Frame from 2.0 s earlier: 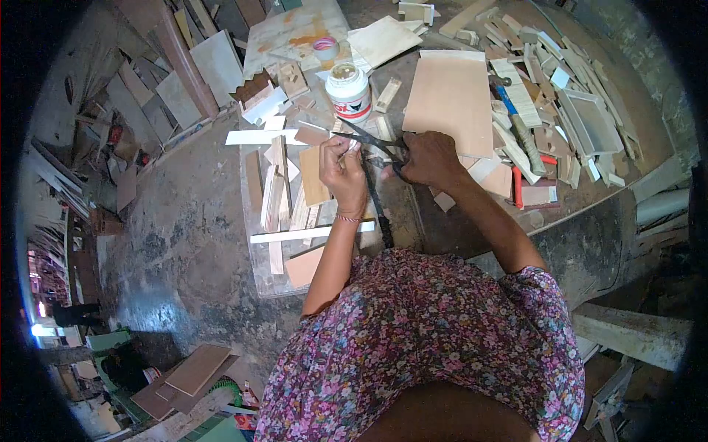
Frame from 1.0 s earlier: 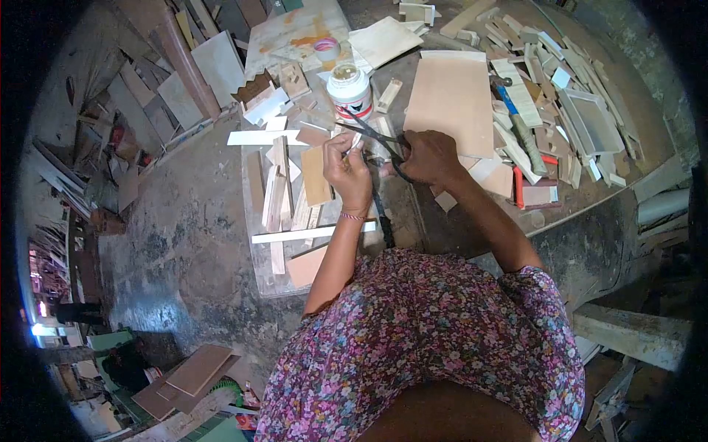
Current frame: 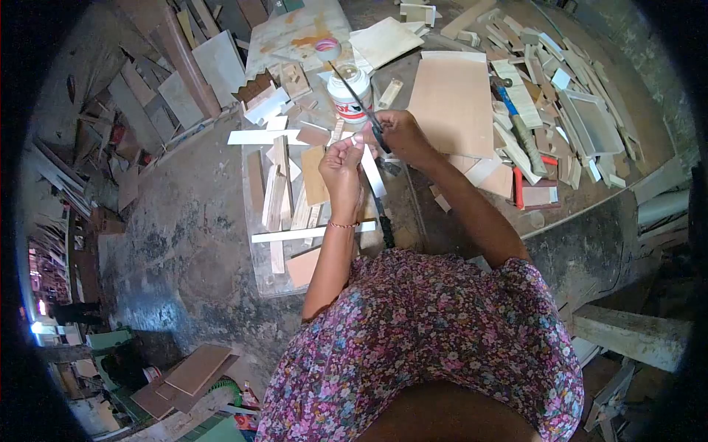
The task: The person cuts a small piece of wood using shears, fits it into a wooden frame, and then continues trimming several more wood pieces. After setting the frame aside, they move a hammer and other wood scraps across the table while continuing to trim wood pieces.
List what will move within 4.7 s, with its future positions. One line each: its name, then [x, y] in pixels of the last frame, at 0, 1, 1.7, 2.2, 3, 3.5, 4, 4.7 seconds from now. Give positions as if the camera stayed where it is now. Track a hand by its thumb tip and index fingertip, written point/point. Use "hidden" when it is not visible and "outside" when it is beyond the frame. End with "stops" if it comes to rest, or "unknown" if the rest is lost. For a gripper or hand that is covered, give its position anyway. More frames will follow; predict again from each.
black scissors: [364, 108] [362, 140] [380, 141] [386, 178] [378, 184] stops
short white wood strip: [371, 169] [344, 150] [363, 166] [357, 180] [455, 230] [582, 242] [628, 216] [624, 146]
left hand: [359, 143]/[356, 141] [349, 145]/[341, 146] [345, 145]/[346, 142] [336, 157]/[345, 150] [461, 202]/[461, 191] [590, 227]/[590, 213] [629, 217]/[631, 191] [624, 151]/[622, 145]
right hand: [360, 134]/[366, 136] [370, 186]/[402, 150] [397, 172]/[412, 163] [392, 196]/[403, 186] [453, 242]/[455, 234] [575, 263]/[580, 252] [624, 222]/[631, 208] [625, 150]/[624, 141]

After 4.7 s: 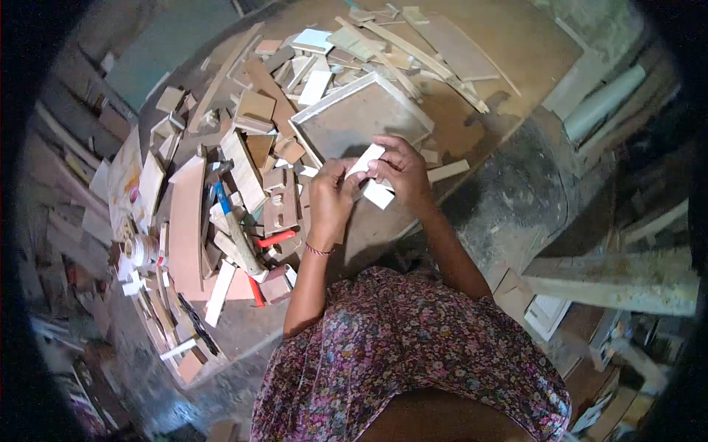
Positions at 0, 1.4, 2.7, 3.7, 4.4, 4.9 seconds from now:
short white wood strip: [365, 161] [362, 168] [370, 165] [368, 164] [366, 164] [352, 154]
left hand: [361, 174]/[357, 164] [342, 194]/[330, 188] [356, 183]/[346, 169] [352, 182]/[341, 173] [344, 183]/[338, 172] [320, 169]/[316, 168]
right hand: [372, 165]/[373, 146] [386, 155]/[384, 148] [389, 160]/[387, 149] [396, 158]/[388, 143] [388, 156]/[388, 148] [375, 144]/[376, 138]

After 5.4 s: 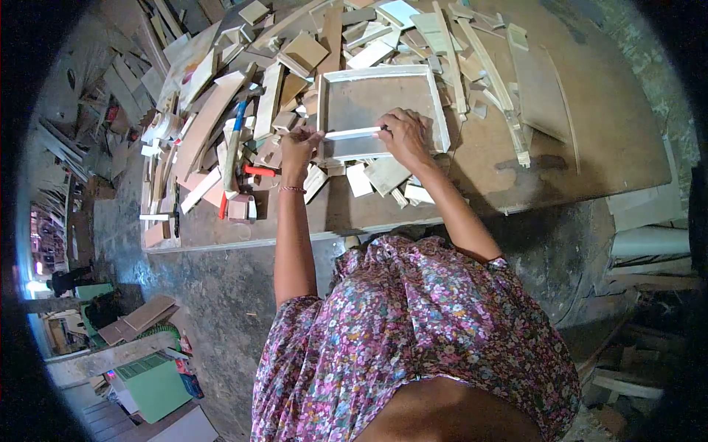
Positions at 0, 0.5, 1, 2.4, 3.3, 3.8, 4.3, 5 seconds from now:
left hand: [321, 132]/[319, 133] [323, 132]/[320, 135] [324, 129]/[320, 134] [322, 127]/[318, 134] [322, 129]/[318, 134] [322, 128]/[310, 128] [386, 191]/[385, 174] [396, 205]/[394, 196]
right hand: [378, 133]/[380, 127] [378, 135]/[384, 128] [377, 129]/[380, 125] [377, 131]/[380, 123] [377, 132]/[381, 123] [379, 128]/[386, 114] [399, 186]/[401, 184] [434, 181]/[440, 168]

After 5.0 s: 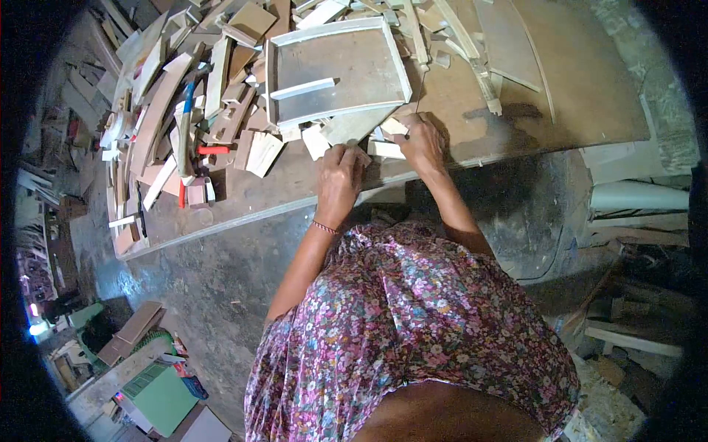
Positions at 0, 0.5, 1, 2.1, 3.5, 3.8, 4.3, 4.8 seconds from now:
large tan plywood panel: [157, 113] [157, 113] [157, 113] [157, 113] [157, 113] [156, 115] [158, 111] [130, 68]
left hand: [357, 163]/[355, 153] [345, 159]/[341, 152] [251, 168]/[244, 162] [207, 163]/[203, 156] [146, 134]/[147, 130] [133, 135]/[131, 137] [133, 142]/[133, 147] [108, 110]/[109, 107]
right hand: [398, 134]/[404, 120] [388, 127]/[392, 119] [284, 164]/[283, 159] [224, 142]/[233, 129] [160, 132]/[169, 120] [155, 116]/[163, 118] [157, 100]/[161, 102] [136, 47]/[139, 49]

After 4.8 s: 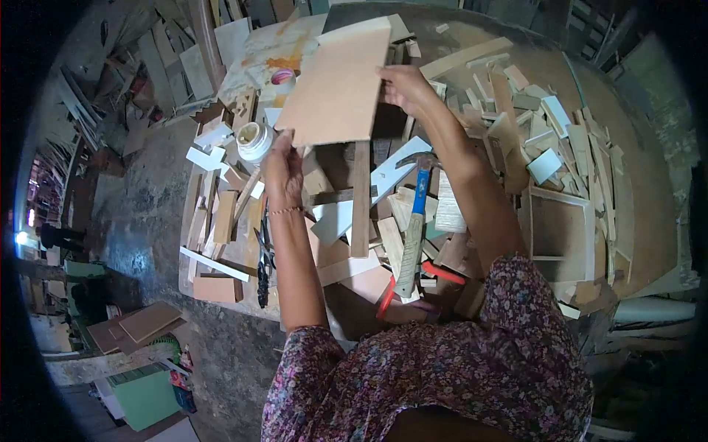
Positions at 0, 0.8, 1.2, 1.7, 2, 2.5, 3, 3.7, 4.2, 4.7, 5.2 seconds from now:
large tan plywood panel: [335, 86] [342, 97] stops
blue-handled hammer: [416, 221] [416, 221] [416, 221] [430, 232] [443, 237] stops
red-handled snips: [398, 271] [398, 271] [398, 271] [398, 271] [398, 271] [398, 271] [405, 271] [390, 250] [360, 162] stops
long white notched board: [382, 180] [382, 180] [382, 178] [383, 177] [380, 180] [402, 159] stops
long brown wood slat: [361, 199] [361, 199] [361, 199] [351, 198] [340, 190] [331, 218] stops
thick pale wood block: [392, 245] [392, 245] [392, 245] [392, 245] [392, 245] [392, 245] [405, 238] [387, 199] stops
thin tan wood stick: hidden hidden hidden hidden hidden hidden hidden hidden hidden [413, 230] [420, 254]
left hand: [288, 132]/[287, 126] [321, 147]/[320, 140] [331, 160]/[324, 153] [365, 192]/[353, 169] [347, 196]/[338, 176] [378, 246]/[371, 243] [397, 287]/[387, 282] [382, 283]/[370, 277] [359, 196]/[346, 187] [401, 265]/[397, 257] [406, 256]/[401, 248]
right hand: [376, 68]/[372, 72] [390, 136]/[397, 132] [410, 144]/[418, 143] [417, 180]/[416, 160] [424, 182]/[418, 168] [417, 238]/[421, 222] [417, 263]/[424, 229] [415, 260]/[424, 242] [426, 246]/[429, 233] [431, 252]/[431, 252] [443, 266]/[443, 263]

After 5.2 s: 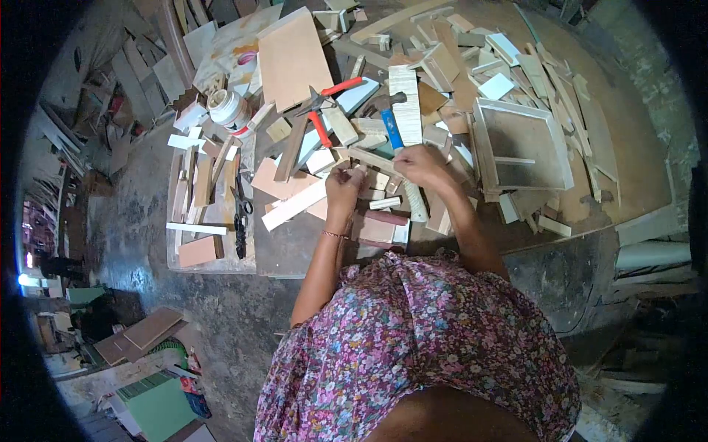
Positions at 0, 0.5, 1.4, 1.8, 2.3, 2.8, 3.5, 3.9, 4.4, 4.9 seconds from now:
thin tan wood stick: [371, 159] [388, 166] [511, 170] [552, 188] [559, 162] [554, 162] [546, 146] [543, 152] [538, 158] [552, 161]
left hand: [360, 167]/[356, 164] [378, 165]/[370, 152] [498, 166]/[479, 159] [544, 183]/[532, 177] [543, 183]/[537, 177] [536, 174]/[530, 169] [532, 165]/[529, 158] [533, 175]/[529, 170] [544, 195]/[545, 186] [544, 184]/[540, 180]
right hand: [395, 167]/[397, 169] [416, 174]/[407, 170] [537, 188]/[536, 170] [562, 200]/[563, 187] [566, 171]/[566, 167] [560, 160]/[561, 157] [544, 157]/[544, 148] [544, 165]/[545, 154] [543, 164]/[543, 159] [554, 177]/[555, 162]

